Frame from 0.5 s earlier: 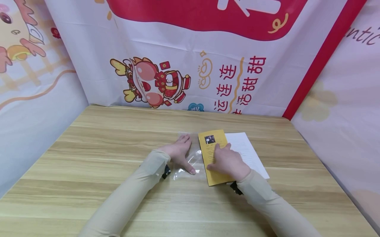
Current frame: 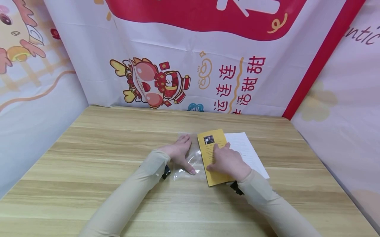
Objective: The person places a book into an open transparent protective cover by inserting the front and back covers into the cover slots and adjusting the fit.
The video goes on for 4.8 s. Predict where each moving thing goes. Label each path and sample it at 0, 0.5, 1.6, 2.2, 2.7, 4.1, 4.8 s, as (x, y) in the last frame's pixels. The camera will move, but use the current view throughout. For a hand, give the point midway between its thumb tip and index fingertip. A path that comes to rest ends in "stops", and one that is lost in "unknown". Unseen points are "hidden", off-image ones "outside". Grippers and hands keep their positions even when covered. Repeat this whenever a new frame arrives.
right hand: (209, 155) (209, 161) (208, 165) (207, 165) (207, 164) (206, 164) (205, 167)

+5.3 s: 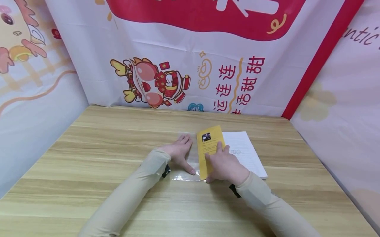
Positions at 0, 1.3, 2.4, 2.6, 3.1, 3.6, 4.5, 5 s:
right hand: (203, 167) (213, 149) (222, 147) (221, 147) (220, 148) (219, 149) stops

